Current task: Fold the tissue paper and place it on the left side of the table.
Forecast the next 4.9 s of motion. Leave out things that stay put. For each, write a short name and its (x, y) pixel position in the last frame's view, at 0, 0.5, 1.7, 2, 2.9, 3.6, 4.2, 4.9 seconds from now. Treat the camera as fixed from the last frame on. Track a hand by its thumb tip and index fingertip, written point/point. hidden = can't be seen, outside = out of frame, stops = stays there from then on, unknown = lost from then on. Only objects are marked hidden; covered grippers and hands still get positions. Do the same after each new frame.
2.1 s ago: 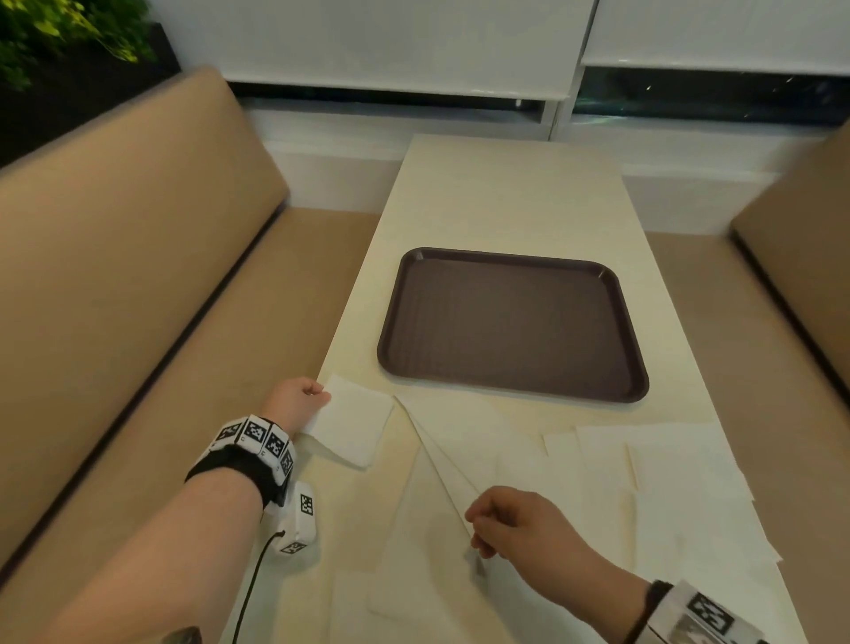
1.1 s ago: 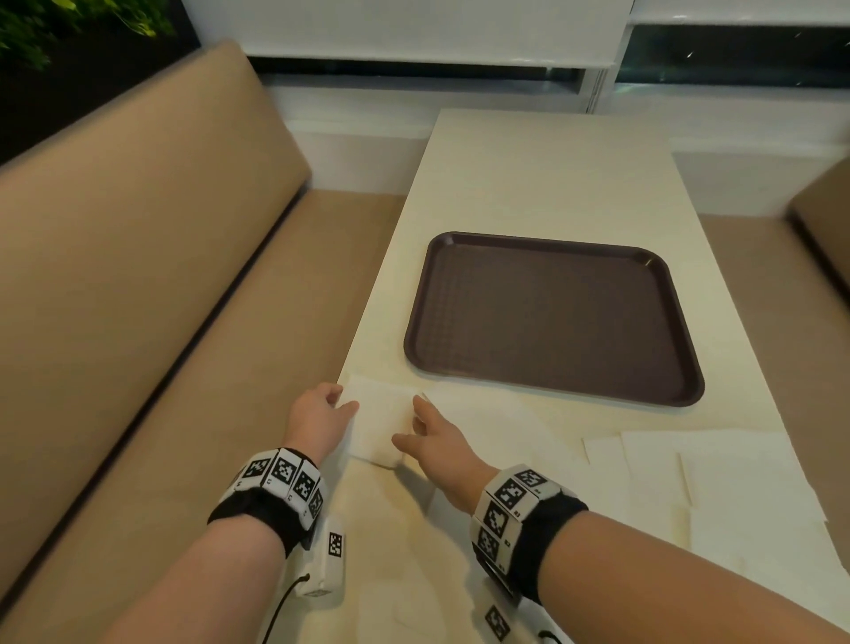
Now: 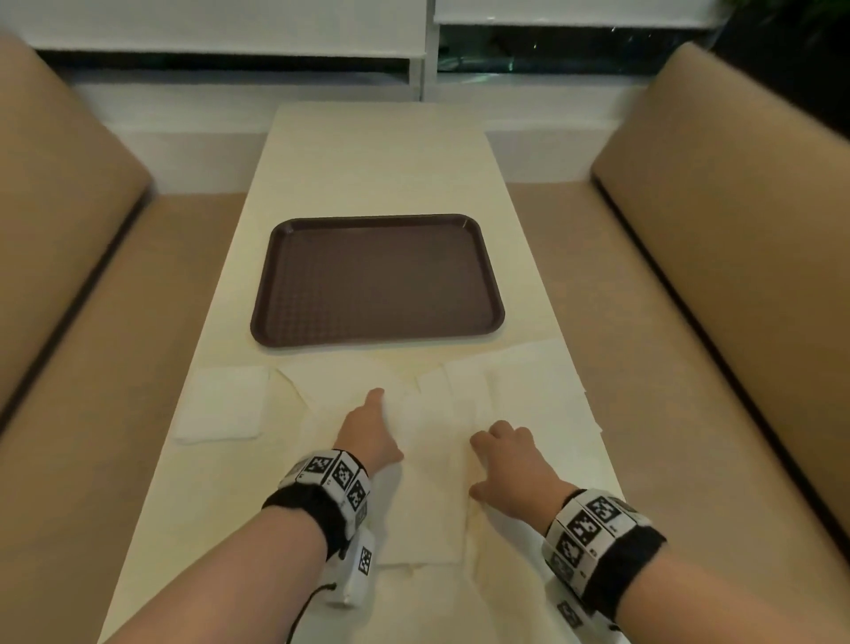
white tissue paper: (425, 478) (422, 487) (419, 407) (424, 434) (419, 452) (406, 489) (398, 497) (221, 395)
left hand: (399, 451)/(382, 394) (398, 460)/(394, 431) (384, 410)/(386, 398) (376, 412)/(383, 407) (379, 398)/(383, 425) (378, 434)/(382, 451) (353, 478)/(353, 500) (182, 383)/(176, 384)
right hand: (471, 485)/(475, 449) (439, 445)/(458, 445) (451, 402)/(434, 385) (461, 411)/(438, 415) (488, 429)/(447, 408) (468, 444)/(469, 466) (426, 462)/(425, 480) (480, 483)/(459, 491)

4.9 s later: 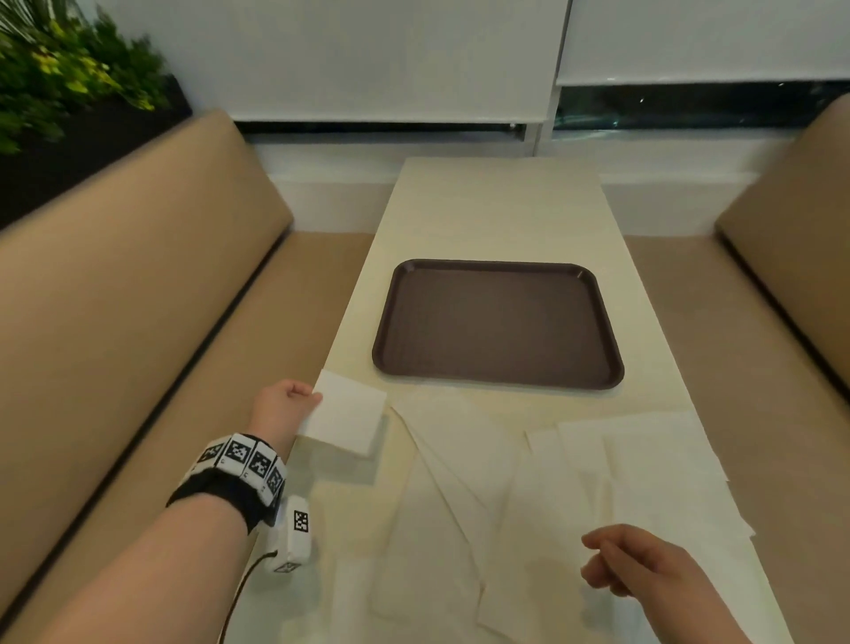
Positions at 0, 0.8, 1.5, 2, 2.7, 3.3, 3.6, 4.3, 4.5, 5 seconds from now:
white tissue paper: (538, 538) (538, 538) (538, 538) (538, 538) (542, 526) (564, 496) (572, 473) (591, 547) (593, 558) (608, 591)
left hand: (318, 396)/(314, 396) (318, 406)/(315, 411) (323, 401)/(316, 407) (446, 428)/(439, 421) (512, 492)/(505, 506) (528, 474)/(542, 476) (532, 464)/(548, 457) (546, 450)/(571, 486) (554, 455)/(566, 483) (564, 479)/(549, 529)
right hand: (606, 552)/(583, 556) (571, 559)/(551, 558) (555, 564)/(540, 564) (574, 504)/(595, 465) (589, 471)/(596, 453) (577, 482)/(559, 469) (597, 476)/(575, 451) (652, 513)/(603, 511) (658, 523)/(596, 505) (601, 509)/(595, 522)

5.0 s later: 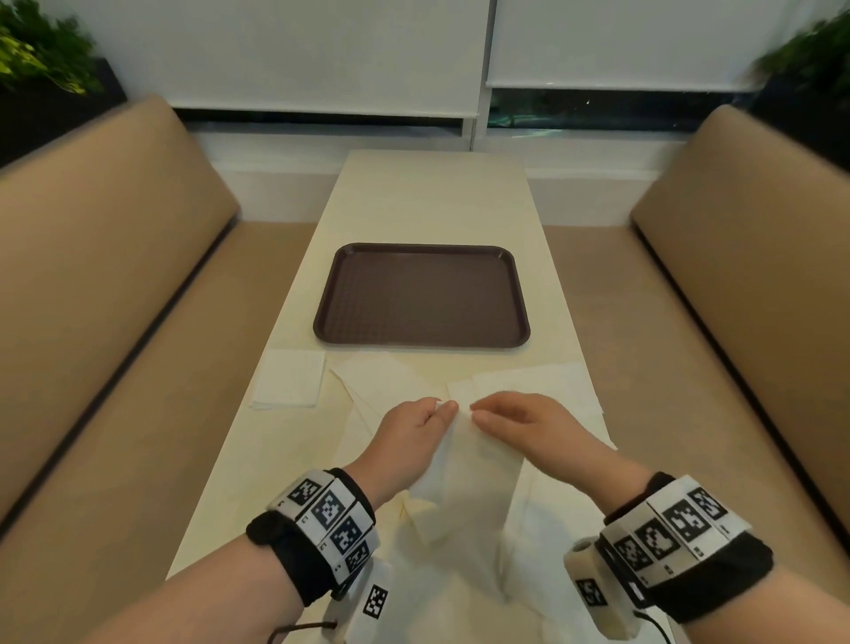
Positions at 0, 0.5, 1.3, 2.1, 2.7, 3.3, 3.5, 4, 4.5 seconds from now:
white tissue paper: (471, 465) (467, 481) (458, 424) (284, 364) (291, 376) stops
white tissue paper: hidden hidden hidden (439, 489) (439, 489) (439, 489) (450, 484) (418, 429) (454, 376)
left hand: (452, 397)/(439, 434) (449, 410)/(440, 446) (420, 405)/(422, 425) (255, 362)/(254, 376) (272, 357)/(251, 362) (431, 478)/(424, 460) (422, 462)/(414, 459) (388, 405)/(389, 410) (424, 385)/(426, 400)
right hand: (474, 413)/(473, 427) (464, 427)/(491, 451) (486, 396)/(482, 416) (484, 470)/(475, 479) (462, 449)/(457, 452) (445, 467)/(455, 454) (493, 430)/(499, 416) (500, 455)/(500, 466) (471, 382)/(460, 367)

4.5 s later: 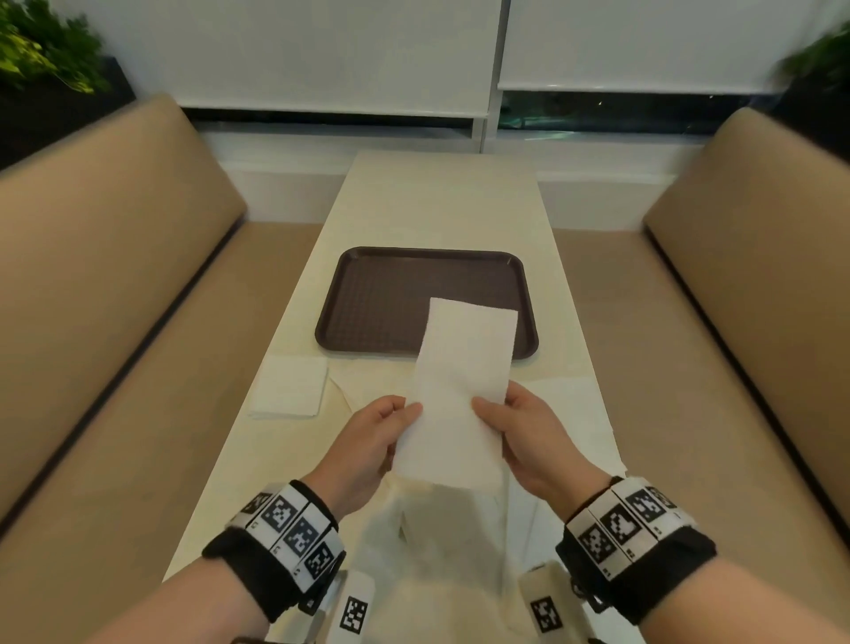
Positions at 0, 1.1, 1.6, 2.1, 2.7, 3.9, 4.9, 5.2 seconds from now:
white tissue paper: (457, 394) (461, 457) (444, 495) (429, 495) (287, 404) (288, 376) stops
left hand: (425, 403)/(427, 417) (426, 397)/(445, 404) (444, 433)/(450, 440) (420, 435)/(423, 439) (263, 381)/(266, 381) (339, 383)/(312, 352) (397, 442)/(389, 426) (395, 421)/(376, 407)
right hand: (475, 400)/(464, 384) (507, 432)/(487, 436) (444, 441)/(461, 461) (456, 451)/(471, 471) (486, 448)/(478, 463) (461, 454)/(451, 465) (417, 420)/(435, 405) (433, 422)/(430, 417)

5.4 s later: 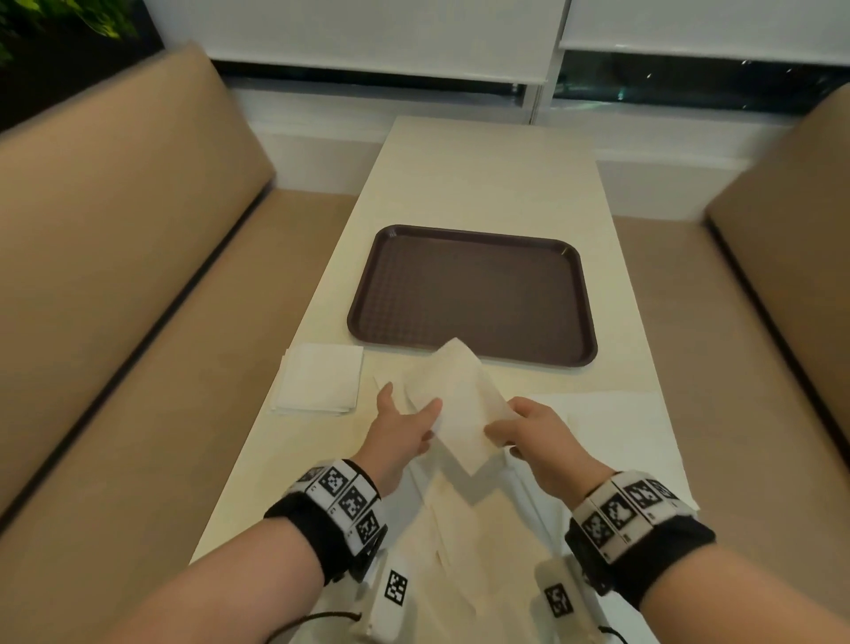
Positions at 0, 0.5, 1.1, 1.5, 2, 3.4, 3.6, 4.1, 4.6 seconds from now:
white tissue paper: (458, 402) (518, 435) (562, 479) (540, 461) (534, 474) (322, 377) stops
left hand: (437, 397)/(390, 378) (486, 410)/(481, 331) (484, 412)/(503, 412) (484, 396)/(495, 380) (503, 393)/(490, 418) (287, 349)/(293, 370) (288, 344)/(288, 364) (283, 355)/(267, 362) (283, 355)/(281, 361)
right hand: (489, 437)/(494, 431) (527, 409)/(501, 405) (565, 420)/(562, 422) (586, 422)/(557, 424) (584, 434)/(554, 434) (431, 410)/(422, 416) (377, 391)/(379, 382) (339, 380)/(343, 383) (345, 376)/(347, 376)

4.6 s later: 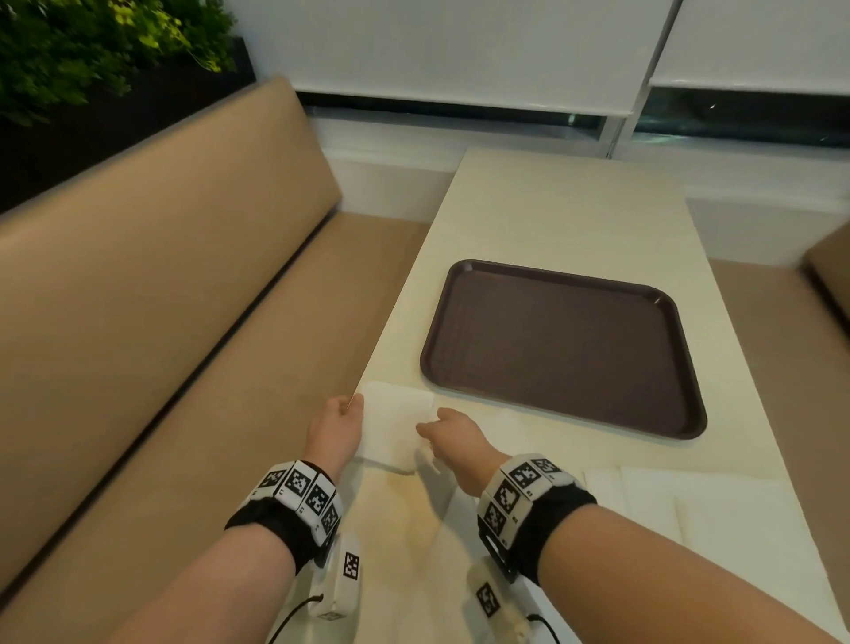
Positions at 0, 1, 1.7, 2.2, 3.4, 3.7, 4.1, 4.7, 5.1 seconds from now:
white tissue paper: (505, 432) (539, 473) (814, 538) outside outside outside outside (695, 611) (597, 594)
left hand: (356, 395)/(350, 399) (511, 486)/(479, 451) (715, 554)/(727, 563) (748, 574)/(763, 581) (770, 634)/(736, 614) (718, 578)/(749, 625) (634, 539)/(662, 591) (662, 584)/(619, 568) (556, 558)/(519, 571)
right hand: (421, 426)/(424, 427) (549, 475)/(553, 471) (833, 528)/(805, 499) outside (732, 593)/(752, 635) (726, 601)/outside (793, 631)/outside (714, 588)/(680, 581) (642, 573)/(631, 563)

